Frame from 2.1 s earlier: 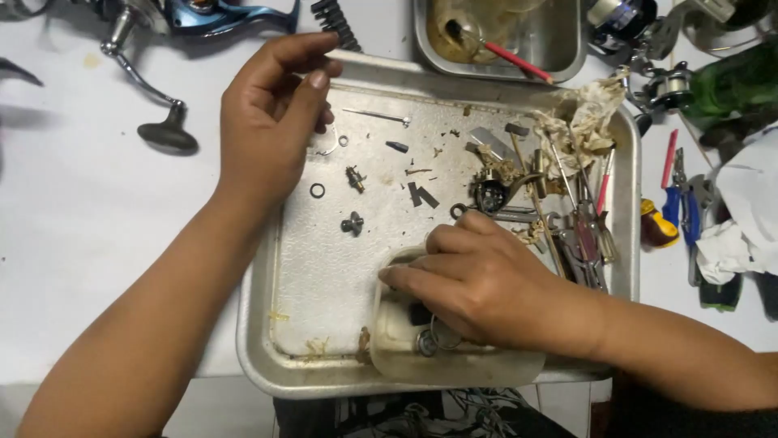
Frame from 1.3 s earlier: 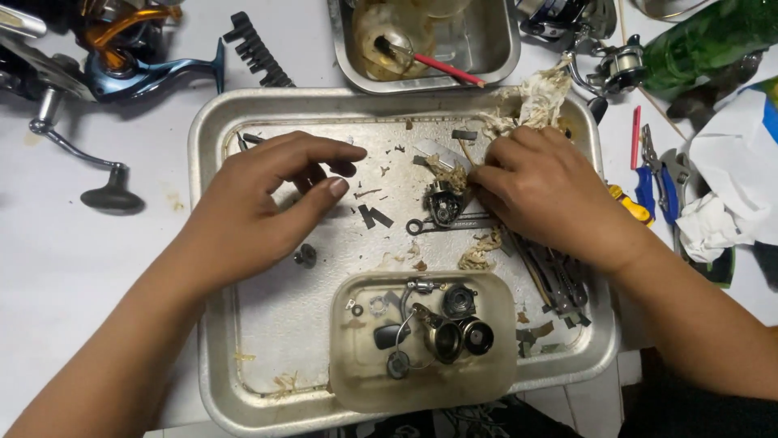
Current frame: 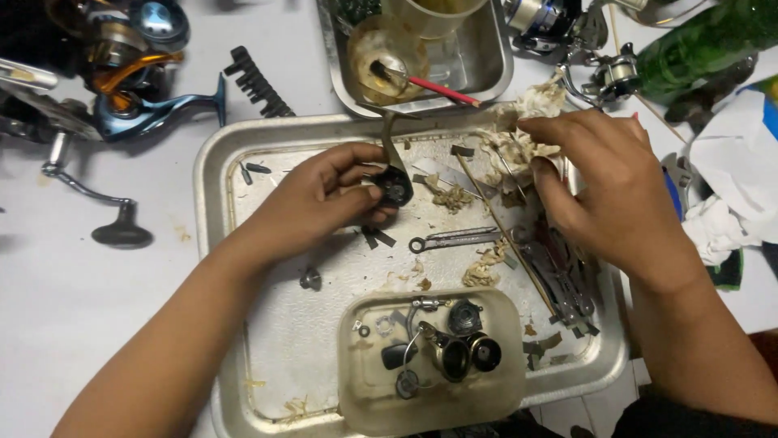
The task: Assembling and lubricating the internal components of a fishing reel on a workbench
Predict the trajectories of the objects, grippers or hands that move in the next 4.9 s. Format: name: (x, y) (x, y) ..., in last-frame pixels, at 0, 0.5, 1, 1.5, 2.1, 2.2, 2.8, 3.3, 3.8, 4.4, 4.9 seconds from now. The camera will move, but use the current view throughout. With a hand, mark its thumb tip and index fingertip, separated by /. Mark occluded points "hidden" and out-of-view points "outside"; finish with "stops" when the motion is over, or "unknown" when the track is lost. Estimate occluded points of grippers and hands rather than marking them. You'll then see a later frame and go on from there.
bronze fishing reel body: (391, 183) (378, 173) (372, 169) (375, 173) (364, 176) (368, 177) (370, 178) (387, 194) (386, 186) (346, 154) (361, 169)
long wooden skewer: (506, 236) (506, 236) (506, 236) (506, 236) (495, 226) (491, 217) (552, 185) (531, 160) (523, 134) (565, 203) (535, 242)
left hand: (375, 196)/(388, 161) (365, 185)/(388, 152) (372, 191)/(387, 142) (374, 192)/(388, 146) (378, 205)/(388, 147) (385, 208)/(392, 148) (391, 209)/(391, 154) (400, 229)/(411, 160) (405, 233)/(402, 152) (322, 138)/(375, 141) (341, 153)/(392, 160)
right hand: (543, 165)/(525, 128) (504, 201)/(503, 187) (604, 137)/(599, 144) (515, 200)/(514, 191) (484, 211)/(497, 202) (489, 210)/(499, 202) (544, 179)/(543, 175) (507, 169)/(495, 153) (525, 131)/(515, 123) (672, 288)/(610, 209) (581, 252)/(490, 221)

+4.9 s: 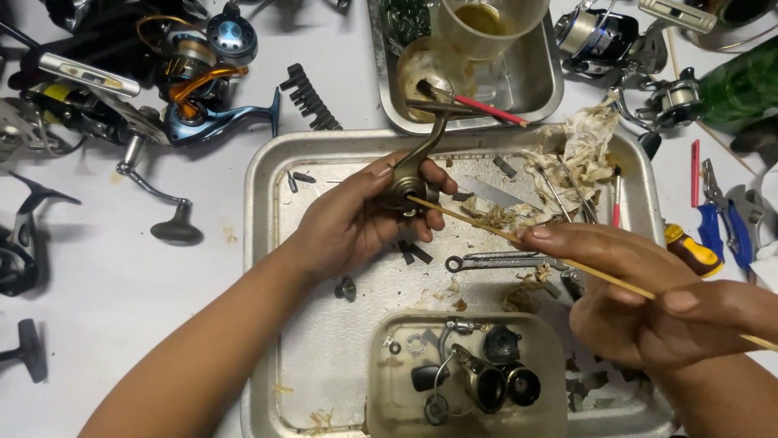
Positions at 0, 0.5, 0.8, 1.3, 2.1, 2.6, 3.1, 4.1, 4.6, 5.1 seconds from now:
bronze fishing reel body: (406, 184) (408, 187) (412, 192) (422, 191) (433, 216) (433, 220) (446, 220) stops
long wooden skewer: (590, 270) (590, 291) (596, 294) (668, 209) (608, 217) (607, 234) (619, 240) (628, 221) (634, 226) (625, 244)
left hand: (388, 168)/(438, 176) (393, 170)/(441, 178) (398, 178)/(445, 190) (450, 227)/(441, 144) (454, 262)/(444, 194) (454, 268)/(446, 203) (450, 256)/(453, 205) (455, 258)/(450, 207) (453, 257)/(449, 207) (453, 261)/(445, 217)
right hand: (643, 284)/(536, 245) (597, 282)/(530, 249) (593, 280)/(521, 251) outside/(708, 217) (519, 207)/(518, 216) (497, 217)/(516, 239) (508, 216)/(519, 240) (506, 211)/(521, 221) (507, 217)/(523, 230) (496, 229)/(516, 238)

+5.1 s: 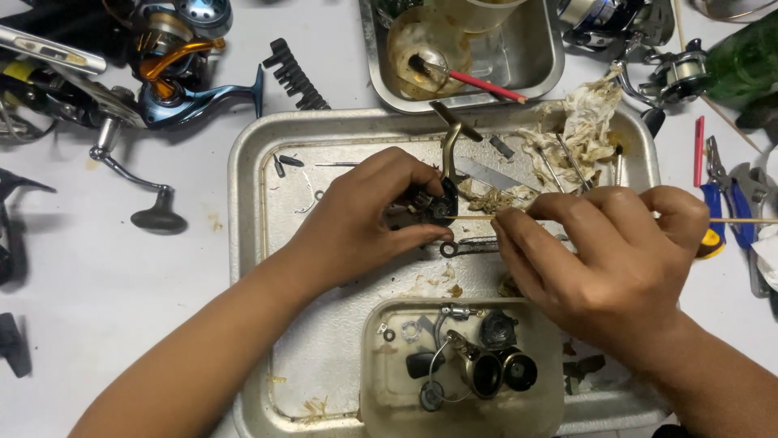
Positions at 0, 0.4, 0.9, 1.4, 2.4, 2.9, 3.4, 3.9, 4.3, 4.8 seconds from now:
bronze fishing reel body: (440, 200) (437, 194) (437, 190) (440, 187) (441, 180) (447, 187) (449, 192) (446, 191) stops
long wooden skewer: (626, 219) (624, 227) (637, 220) (648, 202) (632, 134) (638, 187) (626, 220) (627, 254) (623, 277) (625, 271)
left hand: (446, 241)/(437, 196) (448, 232)/(427, 189) (446, 226)/(420, 186) (445, 225)/(429, 180) (441, 214)/(431, 182) (444, 219)/(436, 185) (449, 224)/(437, 194) (446, 223)/(438, 189) (442, 219)/(433, 195) (443, 220)/(435, 189)
right hand: (490, 206)/(511, 215) (491, 203)/(517, 216) (516, 195)/(534, 206) (526, 191)/(538, 197) (574, 180)/(577, 185) (534, 197)/(537, 190) (502, 217)/(501, 210) (485, 226)/(486, 220) (484, 223)/(483, 228) (479, 228)/(487, 229)

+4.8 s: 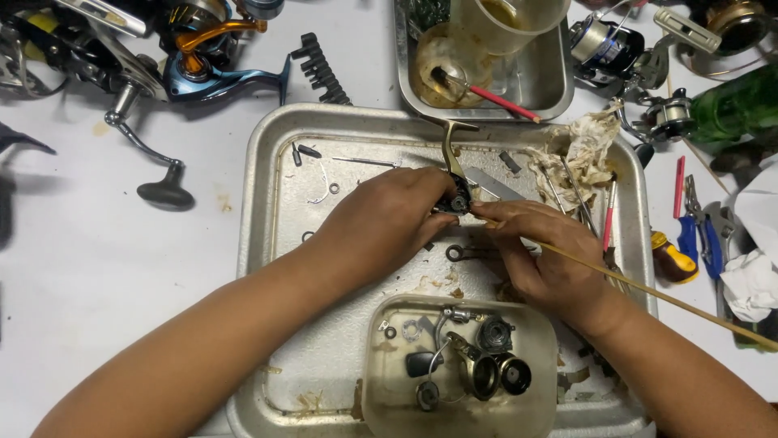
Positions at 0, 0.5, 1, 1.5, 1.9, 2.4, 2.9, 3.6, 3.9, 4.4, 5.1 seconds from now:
bronze fishing reel body: (456, 193) (458, 193) (457, 196) (460, 194) (460, 188) (458, 202) (459, 217) (457, 219) (452, 213) stops
long wooden skewer: (626, 281) (631, 264) (630, 262) (637, 250) (646, 237) (623, 125) (604, 202) hidden hidden hidden hidden
left hand: (454, 223)/(449, 193) (453, 224)/(449, 194) (452, 225)/(448, 203) (457, 224)/(448, 208) (459, 216)/(454, 198) (456, 230)/(456, 212) (454, 241)/(462, 228) (455, 238)/(455, 230) (463, 238)/(469, 214) (449, 191)/(444, 182) (453, 193)/(458, 196)
right hand: (490, 233)/(500, 233) (504, 232)/(508, 227) (502, 234)/(504, 232) (504, 233)/(513, 224) (519, 226)/(530, 217) (586, 253)/(581, 215) (573, 286)/(596, 209) (577, 271)/(574, 225) (540, 234)/(537, 199) (462, 192)/(472, 179) (453, 190)/(466, 171)

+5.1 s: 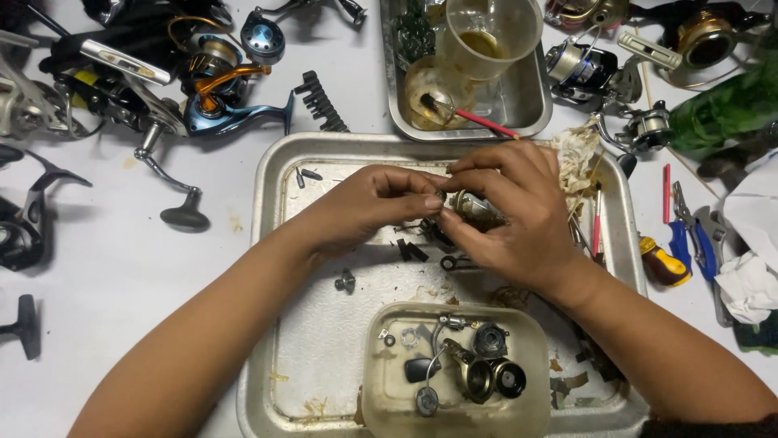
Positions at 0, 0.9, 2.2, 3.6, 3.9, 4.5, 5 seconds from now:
red-handled brush: (472, 117) (472, 117) (472, 117) (572, 17) (531, 50) (530, 65) (513, 82)
small metal bearing: (440, 197) (440, 207) outside (441, 41) (449, 59) stops
left hand: (439, 207)/(445, 210) (428, 213)/(448, 168) outside (437, 56)/(442, 33) (448, 72)/(457, 43) (445, 80)/(456, 38) (446, 71)/(449, 52)
right hand: (437, 204)/(449, 186) (439, 212)/(445, 194) (579, 4)/outside (575, 12)/(572, 4) (508, 58)/(528, 39) (508, 58)/(521, 57) (491, 81)/(500, 75)

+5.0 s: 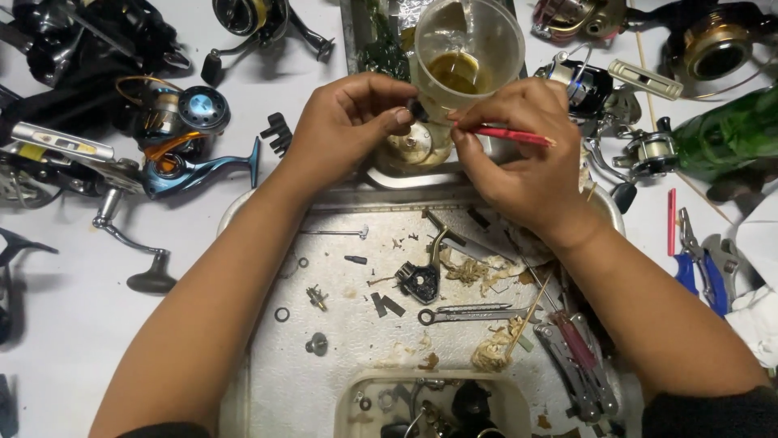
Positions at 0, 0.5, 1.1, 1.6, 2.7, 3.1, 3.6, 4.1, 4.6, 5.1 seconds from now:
red-handled brush: (484, 128) (495, 117) (493, 120) (497, 114) (488, 125) (526, 80) (492, 75) (498, 71) (504, 98) (484, 110)
left hand: (410, 118)/(413, 96) (408, 119)/(414, 94) (413, 122)/(417, 97) (412, 126)/(414, 102) (409, 123)/(414, 93) (406, 115)/(410, 90) (401, 110)/(407, 91) (406, 105)/(412, 85) (401, 104)/(404, 73) (404, 105)/(406, 78)
right hand: (457, 133)/(466, 125) (469, 113)/(476, 114) (460, 114)/(471, 113) (468, 112)/(475, 108) (457, 122)/(466, 112) (500, 72)/(506, 68) (476, 83)/(482, 75) (482, 76)/(486, 82) (497, 99)/(495, 90) (473, 112)/(474, 98)

